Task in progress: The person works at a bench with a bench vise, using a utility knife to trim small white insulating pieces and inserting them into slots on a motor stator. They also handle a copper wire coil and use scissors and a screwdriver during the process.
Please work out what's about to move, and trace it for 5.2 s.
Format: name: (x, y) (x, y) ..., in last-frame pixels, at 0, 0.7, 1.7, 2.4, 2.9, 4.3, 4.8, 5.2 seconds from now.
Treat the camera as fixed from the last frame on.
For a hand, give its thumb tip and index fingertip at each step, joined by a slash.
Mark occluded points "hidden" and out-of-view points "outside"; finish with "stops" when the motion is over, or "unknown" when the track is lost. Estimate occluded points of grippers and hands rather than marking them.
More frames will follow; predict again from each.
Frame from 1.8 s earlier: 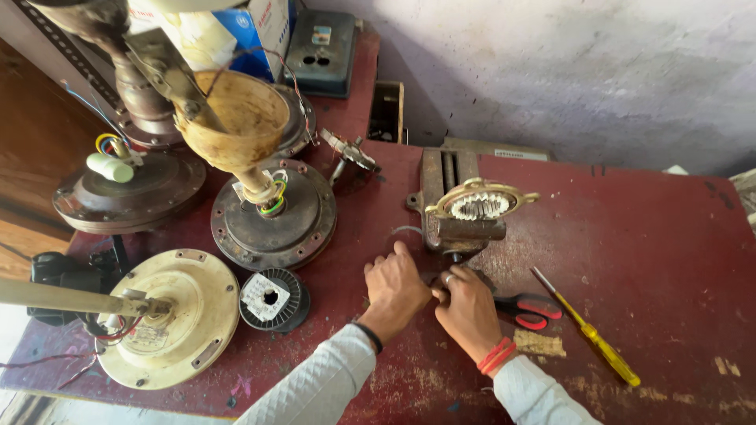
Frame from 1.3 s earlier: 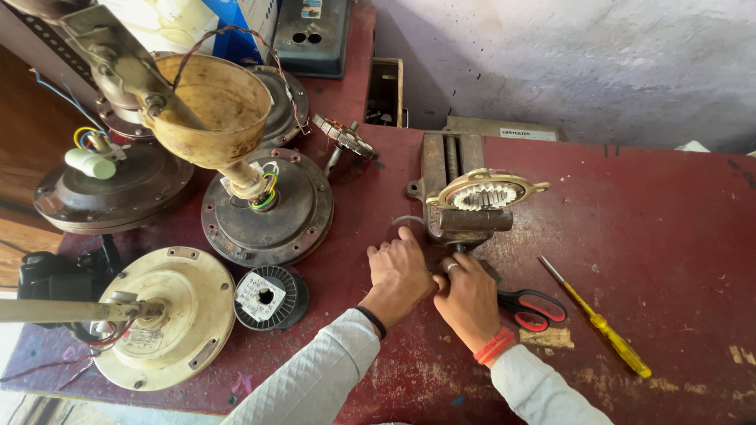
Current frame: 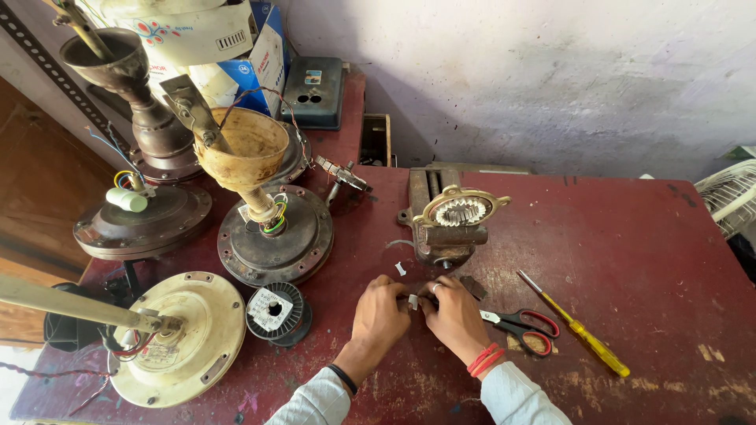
small white insulating piece: (413, 302) (428, 283) (468, 239) (460, 223) (458, 224) (456, 223) (459, 225) (464, 222)
left hand: (403, 303)/(404, 292) (426, 289)/(422, 285) (399, 283)/(399, 280) (402, 294)/(401, 290) stops
right hand: (425, 302)/(426, 295) (431, 298)/(429, 282) (468, 244)/(472, 240) (461, 227)/(466, 226) (460, 231)/(462, 224) (459, 229)/(463, 223) (455, 229)/(468, 222) (465, 227)/(475, 228)

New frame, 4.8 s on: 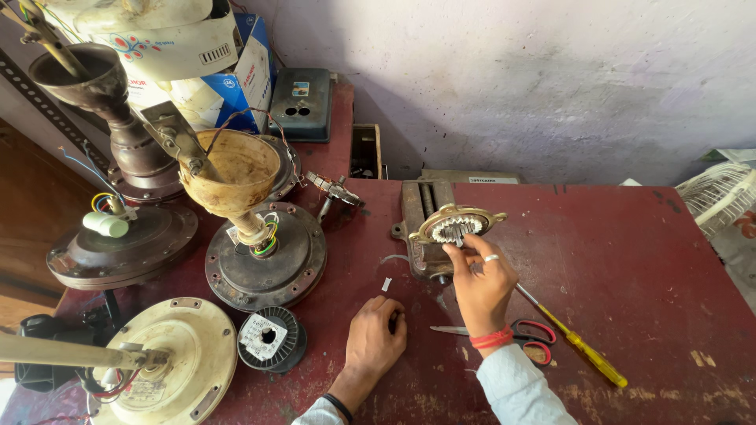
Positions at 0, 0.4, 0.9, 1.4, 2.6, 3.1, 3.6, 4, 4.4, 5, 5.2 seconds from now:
red and black handled scissors: (506, 336) (506, 336) (506, 336) (506, 336) (506, 336) (509, 341) (500, 340) (491, 319) (488, 323) (491, 316) (492, 323)
small white insulating piece: (386, 284) (386, 284) (386, 284) (386, 284) (407, 321) (406, 311) stops
left hand: (401, 318)/(399, 315) (401, 318)/(398, 315) (400, 318)/(398, 316) (400, 317)/(398, 312) (399, 319)/(399, 317) (401, 312)/(396, 307) (406, 311)/(410, 303) (405, 309)/(402, 301) (412, 299)/(391, 287) (414, 300)/(398, 264) (416, 301)/(394, 264)
right hand: (454, 246)/(467, 239) (464, 244)/(474, 244) (459, 246)/(465, 245) (462, 243)/(466, 247) (411, 318)/(411, 318) (449, 336)/(448, 317) (442, 324)/(446, 316) (438, 313)/(429, 306) (440, 325)/(424, 308) (445, 328)/(427, 308) (446, 329)/(429, 313)

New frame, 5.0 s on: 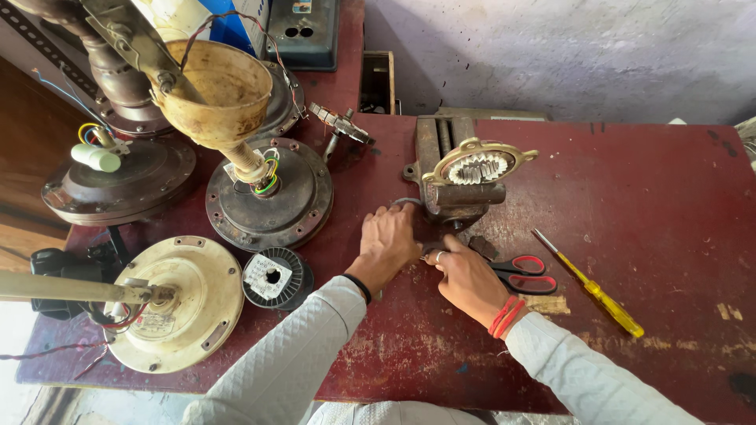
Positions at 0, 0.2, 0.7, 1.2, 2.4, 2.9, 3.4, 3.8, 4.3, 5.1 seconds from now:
red and black handled scissors: (500, 269) (500, 276) (503, 273) (497, 270) (492, 301) (488, 304) (489, 303) (490, 298) (466, 296) (468, 301)
left hand: (420, 252)/(406, 215) (422, 253)/(401, 215) (422, 252)/(400, 216) (419, 249)/(406, 213) (403, 258)/(397, 239) (406, 252)/(389, 217) (418, 258)/(396, 203) (412, 252)/(396, 193) (416, 246)/(391, 178) (429, 240)/(395, 177)
right hand: (450, 280)/(434, 259) (452, 281)/(435, 265) (450, 278)/(433, 259) (448, 278)/(432, 259) (436, 273)/(439, 265) (421, 263)/(431, 266) (423, 260)/(431, 262) (422, 259)/(435, 260) (424, 255)/(436, 268) (429, 250)/(437, 260)

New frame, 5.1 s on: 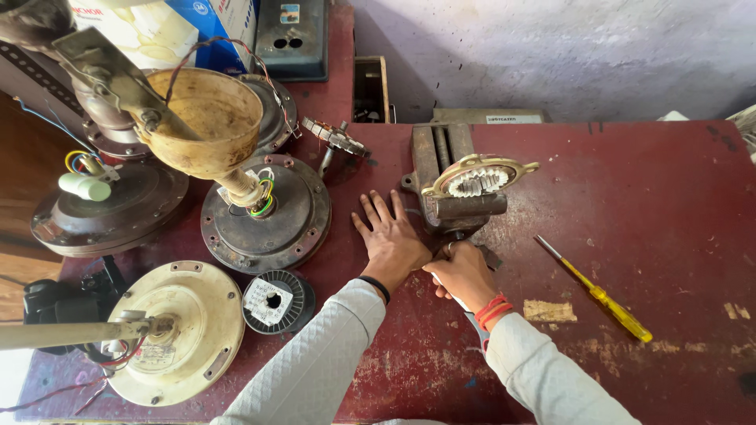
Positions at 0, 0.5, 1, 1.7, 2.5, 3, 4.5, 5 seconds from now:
red and black handled scissors: (469, 315) (465, 323) (501, 288) (483, 274) (502, 309) (489, 300) (495, 307) (491, 298)
small white insulating piece: hidden (408, 265) (409, 265) (410, 260) (402, 278) (404, 273) (397, 270) (396, 276)
left hand: (427, 253)/(388, 190) (408, 282)/(394, 250) (410, 280)/(408, 254) (395, 267)/(407, 250) (390, 285)/(400, 271) (409, 266)/(394, 222) (405, 278)/(375, 220) (404, 272)/(366, 201)
right hand: (427, 265)/(435, 274) (428, 266)/(432, 274) (438, 269)/(435, 263) (433, 275)/(425, 259) (438, 281)/(435, 277) (434, 291)/(424, 277) (427, 279)/(431, 274) (426, 275)/(431, 277)

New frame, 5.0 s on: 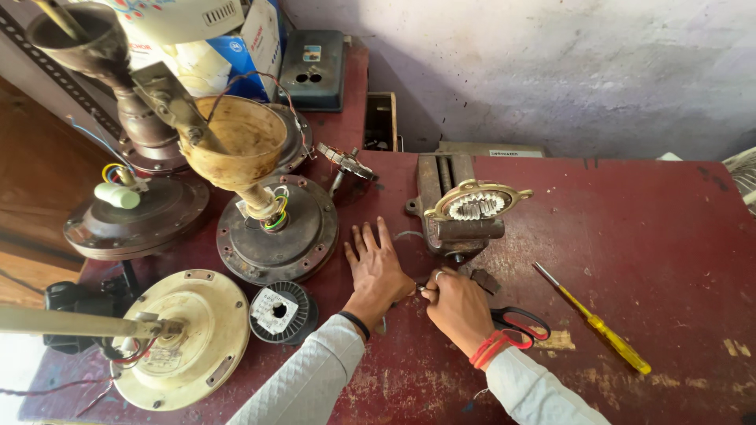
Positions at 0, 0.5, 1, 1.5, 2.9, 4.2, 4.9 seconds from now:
red and black handled scissors: (494, 315) (488, 320) (509, 320) (498, 318) stops
small white insulating piece: (402, 291) (401, 296) (401, 301) (417, 294) (479, 226) stops
left hand: (409, 287)/(375, 217) (413, 289)/(386, 227) (398, 305)/(398, 293) (420, 300)/(421, 288) (400, 308)/(401, 302) stops
right hand: (431, 291)/(436, 293) (429, 287)/(432, 289) (447, 312)/(454, 299) (426, 303)/(423, 289) (481, 234)/(486, 230) (480, 229)/(487, 220) (483, 230)/(486, 220)

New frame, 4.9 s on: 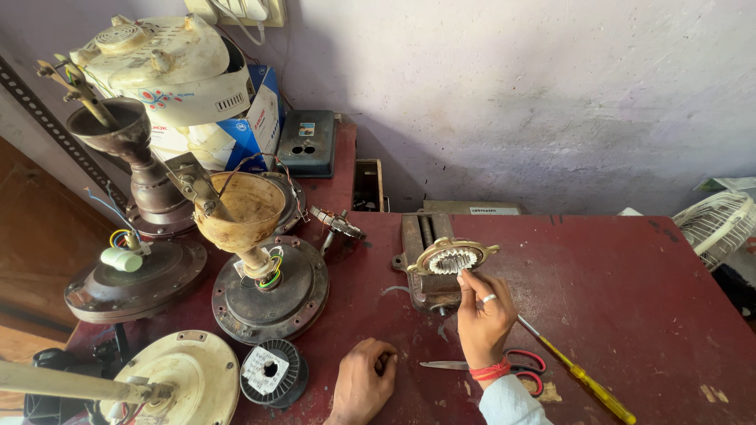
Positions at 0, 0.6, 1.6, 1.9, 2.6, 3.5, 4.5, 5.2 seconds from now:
black spool of copper wire: (274, 373) (274, 373) (274, 373) (274, 373) (274, 373) (340, 348) (385, 346) (356, 372)
left hand: (392, 359)/(393, 355) (392, 359)/(391, 355) (392, 360)/(391, 354) (391, 352)/(389, 346) (389, 346)/(385, 340) (350, 350)/(332, 332) (368, 324)/(387, 319) (379, 390)/(356, 351)
right hand: (463, 280)/(464, 270) (458, 277)/(462, 271) (457, 271)/(475, 248) (460, 272)/(467, 263) (466, 271)/(467, 251) (475, 286)/(486, 259) (443, 336)/(437, 337) (484, 329)/(480, 325)

